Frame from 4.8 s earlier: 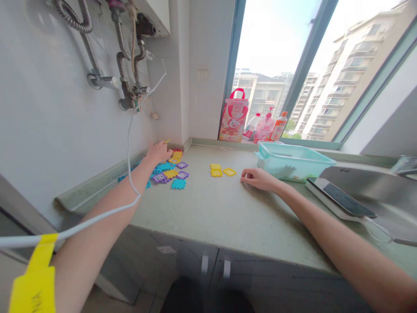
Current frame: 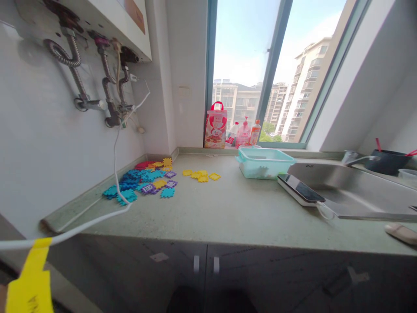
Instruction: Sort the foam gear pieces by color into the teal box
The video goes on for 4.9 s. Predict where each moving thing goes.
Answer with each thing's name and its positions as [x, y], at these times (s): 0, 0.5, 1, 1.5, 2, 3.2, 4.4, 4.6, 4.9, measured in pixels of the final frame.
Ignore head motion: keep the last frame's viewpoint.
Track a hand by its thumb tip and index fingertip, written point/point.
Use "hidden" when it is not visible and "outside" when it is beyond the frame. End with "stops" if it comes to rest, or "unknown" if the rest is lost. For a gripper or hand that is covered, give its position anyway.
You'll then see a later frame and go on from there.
orange foam gear piece: hidden hidden hidden hidden hidden hidden [172, 158] [189, 166] [233, 144]
yellow foam gear piece: [159, 183] [159, 183] [159, 183] [159, 183] [165, 187] hidden hidden [192, 180] [192, 180]

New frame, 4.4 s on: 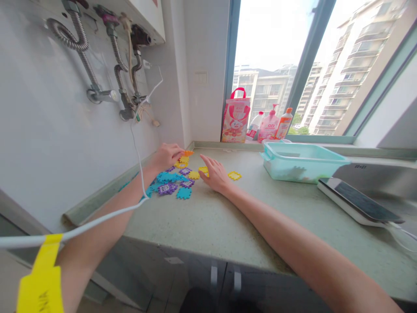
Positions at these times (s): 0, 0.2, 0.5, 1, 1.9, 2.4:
orange foam gear piece: [188, 153] [205, 163] [260, 137] hidden hidden hidden
left hand: [182, 155]/[185, 155] [201, 166]/[203, 165] [164, 160]/[167, 161] [159, 161]/[160, 161] [190, 172]/[198, 171] [199, 178]/[205, 176]
right hand: [201, 171]/[200, 157] [204, 165]/[201, 163] [270, 144]/[259, 136] [305, 140]/[307, 133] [263, 154]/[257, 145] [244, 169]/[237, 166]

